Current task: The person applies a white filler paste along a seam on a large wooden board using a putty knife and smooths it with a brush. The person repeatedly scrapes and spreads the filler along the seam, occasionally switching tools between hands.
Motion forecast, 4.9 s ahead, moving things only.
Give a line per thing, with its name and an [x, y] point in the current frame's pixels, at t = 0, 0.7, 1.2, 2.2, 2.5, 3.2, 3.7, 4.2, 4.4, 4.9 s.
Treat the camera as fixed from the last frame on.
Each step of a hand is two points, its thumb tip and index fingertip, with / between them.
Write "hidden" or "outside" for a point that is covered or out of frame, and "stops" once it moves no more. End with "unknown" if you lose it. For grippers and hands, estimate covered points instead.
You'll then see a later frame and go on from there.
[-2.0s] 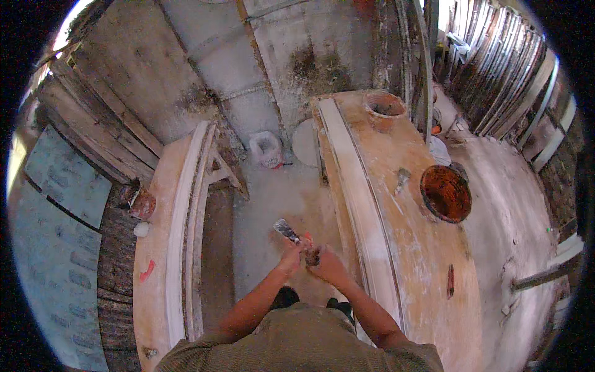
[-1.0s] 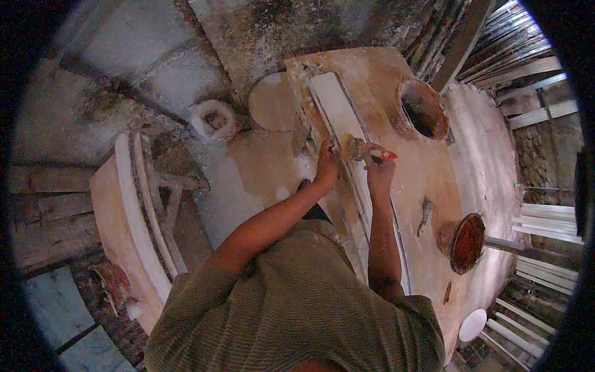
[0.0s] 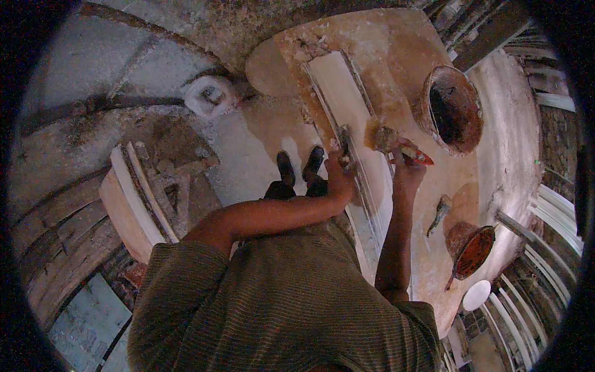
metal putty knife: [344, 145] [309, 64] [295, 50] [307, 39] [297, 44] [301, 52] [324, 102] [310, 59] [303, 43] [303, 56]
paintbrush with red-tipped handle: [396, 143] [392, 130] [368, 131] [348, 200] [315, 216] [320, 219] [323, 210] [313, 158] [317, 134] [318, 150]
left hand: [352, 165]/[340, 150] [329, 89]/[323, 85] [301, 54]/[295, 52] [291, 44]/[302, 43] [289, 36]/[301, 41] [296, 46]/[305, 49] [317, 97]/[326, 96] [303, 54]/[308, 51] [293, 37]/[298, 34] [292, 50]/[296, 48]
right hand: [396, 147]/[400, 141] [393, 133]/[398, 127] [370, 137]/[372, 130] [348, 207]/[354, 208] [313, 224]/[317, 227] [317, 226]/[323, 229] [320, 214]/[325, 216] [310, 162]/[310, 161] [312, 141]/[311, 140] [316, 155]/[320, 155]

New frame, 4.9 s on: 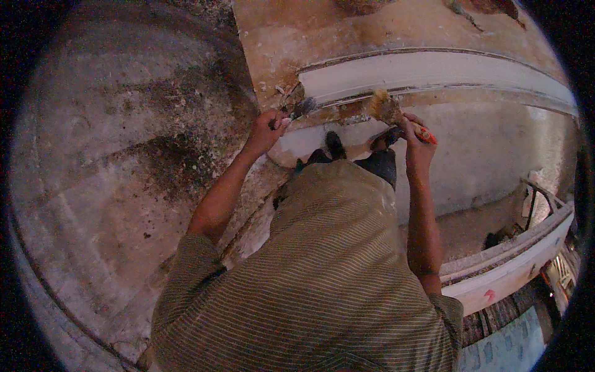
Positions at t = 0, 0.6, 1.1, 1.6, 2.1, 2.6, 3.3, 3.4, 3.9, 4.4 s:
metal putty knife: [294, 113] [340, 99] [388, 90] [394, 89] [382, 91] [385, 91] [394, 87] [433, 82] [406, 83] [411, 92]
paintbrush with red-tipped handle: [401, 117] [402, 118] [419, 115] [438, 114] [448, 111] [463, 99] [447, 127] [428, 130] [509, 91] [476, 128]
left hand: [285, 123]/[283, 119] [334, 109]/[330, 105] [379, 96]/[373, 94] [388, 95]/[379, 94] [381, 99]/[376, 95] [388, 99]/[382, 93] [393, 97]/[389, 85] [429, 89]/[424, 78] [403, 91]/[402, 81] [411, 99]/[413, 88]
right hand: [406, 121]/[405, 117] [407, 120]/[406, 117] [428, 116]/[427, 114] [444, 113]/[443, 112] [455, 112]/[454, 111] [472, 97]/[472, 100] [444, 130]/[443, 124] [431, 136]/[428, 128] [507, 96]/[506, 93] [481, 131]/[480, 128]

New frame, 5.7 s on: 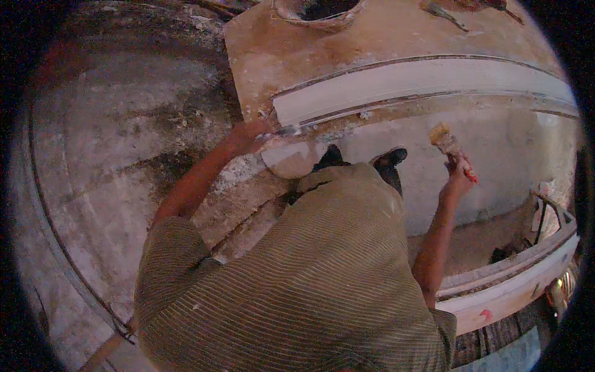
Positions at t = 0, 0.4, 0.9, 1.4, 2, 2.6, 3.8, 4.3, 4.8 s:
metal putty knife: [281, 132] [282, 135] [330, 119] [385, 95] [371, 101] [412, 96] [473, 88] [496, 92] [400, 87]
paintbrush with red-tipped handle: [453, 152] [439, 157] [445, 162] [454, 132] [459, 112] [468, 109] [507, 112] [517, 126] [509, 137]
left hand: [271, 137]/[274, 129] [271, 141]/[277, 132] [321, 127]/[326, 118] [381, 103]/[378, 95] [375, 109]/[370, 103] [406, 106]/[400, 99] [466, 92]/[464, 83] [490, 97]/[488, 88] [406, 94]/[399, 90]
right hand: [459, 156]/[462, 153] [446, 159]/[449, 156] [450, 164]/[451, 162] [458, 133]/[456, 131] [467, 110]/[465, 116] [476, 106]/[474, 110] [512, 111]/[510, 111] [521, 128]/[519, 126] [516, 140]/[513, 140]

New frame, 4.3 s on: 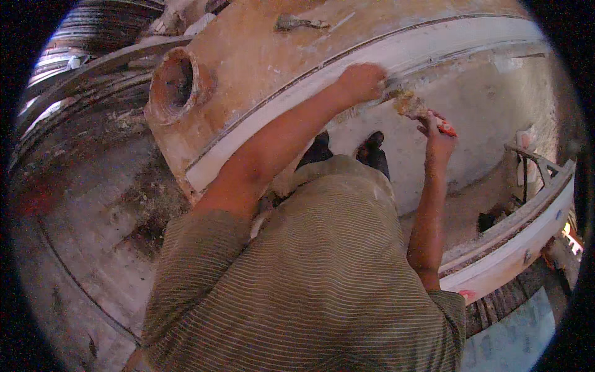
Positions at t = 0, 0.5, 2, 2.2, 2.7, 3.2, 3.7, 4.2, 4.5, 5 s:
metal putty knife: [387, 82] [270, 128] [249, 99] [253, 120] [218, 140] [230, 183] [231, 164] [234, 132] [284, 116] [346, 93]
paintbrush with red-tipped handle: [423, 113] [417, 128] [297, 124] [391, 70] [245, 104] [338, 26] [367, 73] [313, 75] [416, 37] [503, 78]
left hand: [378, 92]/[377, 80] [275, 134]/[272, 129] [248, 107]/[248, 110] [249, 125]/[249, 127] [217, 149]/[220, 148] [230, 187]/[231, 187] [233, 171]/[233, 170] [235, 143]/[234, 141] [279, 129]/[277, 123] [347, 101]/[342, 95]
right hand: [429, 115]/[429, 111] [427, 130]/[426, 128] [314, 130]/[310, 128] [403, 75]/[396, 69] [255, 105]/[256, 99] [337, 37]/[331, 36] [377, 75]/[362, 69] [316, 68]/[322, 68] [412, 40]/[413, 40] [502, 83]/[502, 81]

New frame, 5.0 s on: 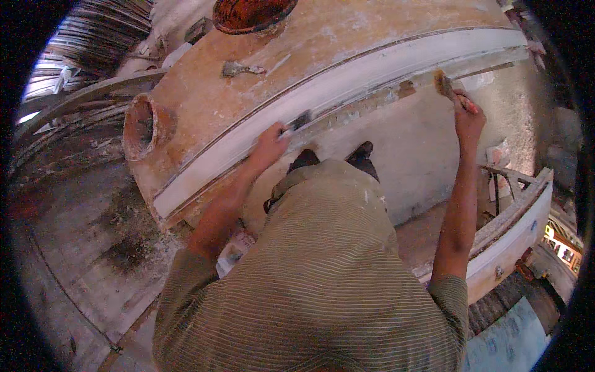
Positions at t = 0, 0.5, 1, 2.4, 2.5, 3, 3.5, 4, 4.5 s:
metal putty knife: [292, 127] [313, 116] [318, 112] [348, 98] [329, 112] [405, 67] [414, 72] [387, 84] [449, 62]
paintbrush with red-tipped handle: [454, 92] [373, 131] [394, 136] [377, 116] [394, 114] [426, 115] [436, 126] [450, 130] [478, 104]
left hand: [292, 135]/[288, 129] [317, 121]/[309, 117] [324, 117]/[315, 113] [345, 113]/[338, 106] [330, 122]/[324, 114] [406, 72]/[396, 66] [413, 77]/[407, 70] [387, 91]/[383, 82] [443, 67]/[444, 61]
right hand: [451, 97]/[453, 95] [377, 133]/[377, 132] [397, 137]/[397, 135] [378, 112]/[378, 112] [400, 111]/[400, 110] [429, 115]/[428, 113] [439, 126]/[438, 125] [452, 130]/[451, 129] [481, 104]/[479, 104]

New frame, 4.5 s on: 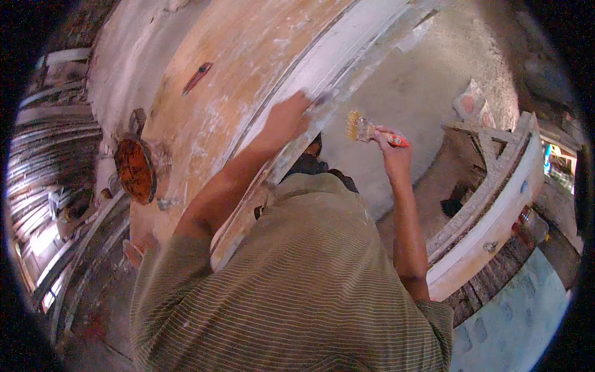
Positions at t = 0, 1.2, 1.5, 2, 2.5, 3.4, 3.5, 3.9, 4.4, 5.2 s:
metal putty knife: [316, 102] [372, 28] [344, 59] [362, 43] [377, 28] [402, 7] [402, 8] [317, 104] [420, 9] [218, 219]
paintbrush with red-tipped handle: [375, 132] [397, 53] [411, 43] [423, 35] [434, 44] [437, 53] [438, 46] [439, 75] [436, 37] [323, 101]
left hand: [308, 118]/[309, 106] [373, 36]/[364, 38] [349, 70]/[340, 70] [367, 49]/[360, 49] [385, 29]/[372, 31] [402, 10]/[394, 4] [400, 13]/[394, 6] [314, 114]/[315, 100] [416, 25]/[412, 14] [225, 223]/[219, 228]
right hand: [377, 133]/[378, 129] [402, 53]/[403, 54] [416, 39]/[415, 41] [431, 33]/[429, 35] [440, 40]/[438, 41] [443, 52]/[442, 52] [442, 44]/[440, 44] [445, 73]/[444, 73] [436, 36]/[435, 34] [337, 103]/[335, 100]

